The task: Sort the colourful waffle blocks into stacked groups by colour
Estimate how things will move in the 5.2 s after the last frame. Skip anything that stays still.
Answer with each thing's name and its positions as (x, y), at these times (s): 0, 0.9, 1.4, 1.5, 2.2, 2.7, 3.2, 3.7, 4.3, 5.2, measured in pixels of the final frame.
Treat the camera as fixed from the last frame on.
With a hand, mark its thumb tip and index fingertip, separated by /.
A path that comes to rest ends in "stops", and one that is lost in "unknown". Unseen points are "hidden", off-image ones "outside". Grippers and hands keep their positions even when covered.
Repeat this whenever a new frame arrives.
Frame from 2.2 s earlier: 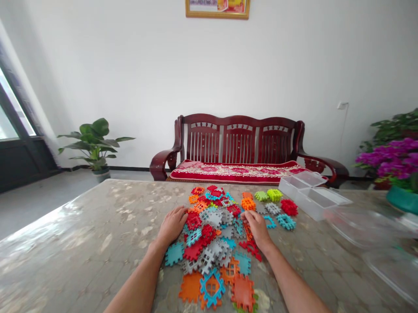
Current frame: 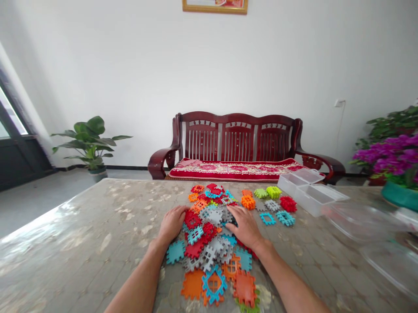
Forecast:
solid grey waffle block: (227, 202) (240, 206) (269, 204) (267, 203) (263, 205) (272, 203) stops
right hand: (229, 223)/(226, 208) (241, 212)/(245, 202) (268, 207)/(274, 200) (266, 207)/(272, 200) (263, 208)/(267, 204) (274, 206)/(278, 201) (265, 207)/(262, 201) (246, 213)/(241, 207) (237, 212)/(234, 203) (238, 218)/(235, 210)

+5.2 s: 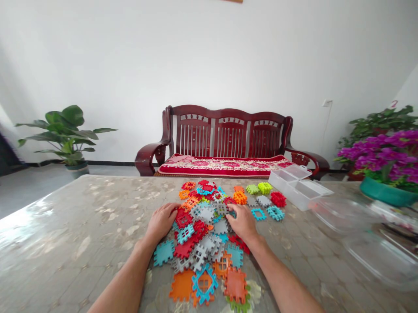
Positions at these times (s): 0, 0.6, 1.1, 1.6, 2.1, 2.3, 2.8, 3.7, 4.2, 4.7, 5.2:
grey lattice waffle block: (221, 209) (220, 209) (219, 208) (218, 204) (255, 199) (253, 199) stops
right hand: (230, 215)/(227, 206) (223, 215)/(223, 202) (219, 215)/(217, 202) (224, 209)/(222, 198) (258, 201)/(261, 192) (256, 202)/(258, 193) (256, 204)/(255, 196) (267, 206)/(261, 196) (266, 206)/(261, 197) (262, 204)/(267, 194) (266, 200)/(271, 193)

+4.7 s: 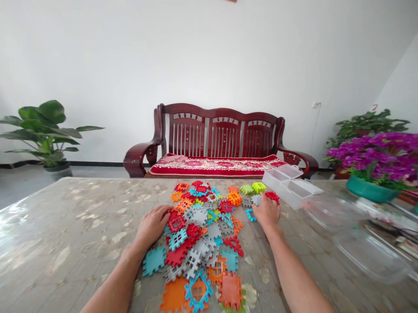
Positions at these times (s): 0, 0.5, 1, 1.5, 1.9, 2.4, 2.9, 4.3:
grey cut-out waffle block: hidden (211, 198) (211, 198) (211, 198) (211, 198) (212, 200) (224, 205) (256, 197)
right hand: (257, 204)/(262, 194) (260, 201)/(265, 193) (239, 207)/(234, 205) (228, 218)/(221, 215) (216, 212)/(212, 209) (218, 201)/(214, 199) (225, 205)/(220, 202) (254, 199)/(257, 192)

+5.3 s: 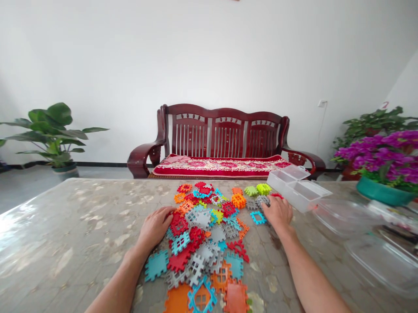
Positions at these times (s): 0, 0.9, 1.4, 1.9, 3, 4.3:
right hand: (264, 203)/(268, 198) (227, 216)/(226, 213) (227, 216)/(225, 208) (230, 215)/(224, 215) (234, 210)/(227, 205) (230, 216)/(227, 202)

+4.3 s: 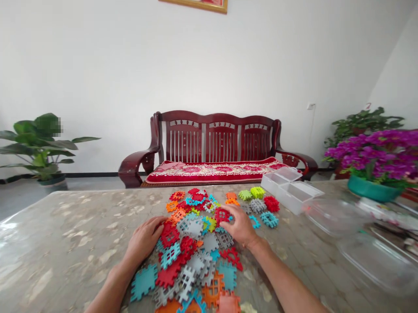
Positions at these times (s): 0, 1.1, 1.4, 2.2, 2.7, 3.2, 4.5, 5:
red waffle block: (223, 216) (282, 217) (285, 218) (285, 218) (285, 218) (285, 218) (288, 214) (275, 200)
right hand: (224, 223)/(220, 208) (285, 214)/(288, 209) (279, 208)/(271, 193) (277, 210)/(264, 199) (277, 210)/(262, 199) unknown

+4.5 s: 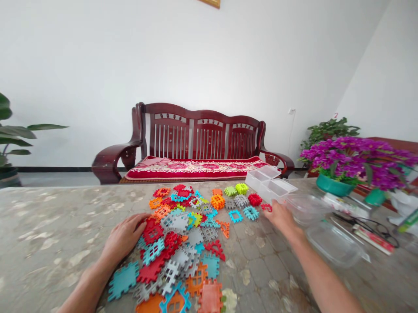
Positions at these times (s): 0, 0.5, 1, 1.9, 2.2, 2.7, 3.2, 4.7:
red waffle block: (266, 208) (256, 195) (255, 196) stops
red cut-out waffle block: (153, 231) (153, 231) (153, 231) (153, 231) (153, 231) (153, 231) (153, 231) (162, 225)
left hand: (146, 221)/(151, 217) (145, 221)/(151, 217) (145, 221)/(151, 217) (144, 223)/(151, 217) (144, 223)/(151, 218) (143, 225)/(151, 219) (143, 225)/(151, 219) (160, 225)/(155, 228)
right hand: (266, 209)/(270, 206) (256, 196)/(259, 189) (256, 197)/(258, 190) (223, 228)/(218, 219) (218, 234)/(215, 234) (214, 238)/(214, 241) (215, 237)/(215, 241) (216, 231)/(212, 234)

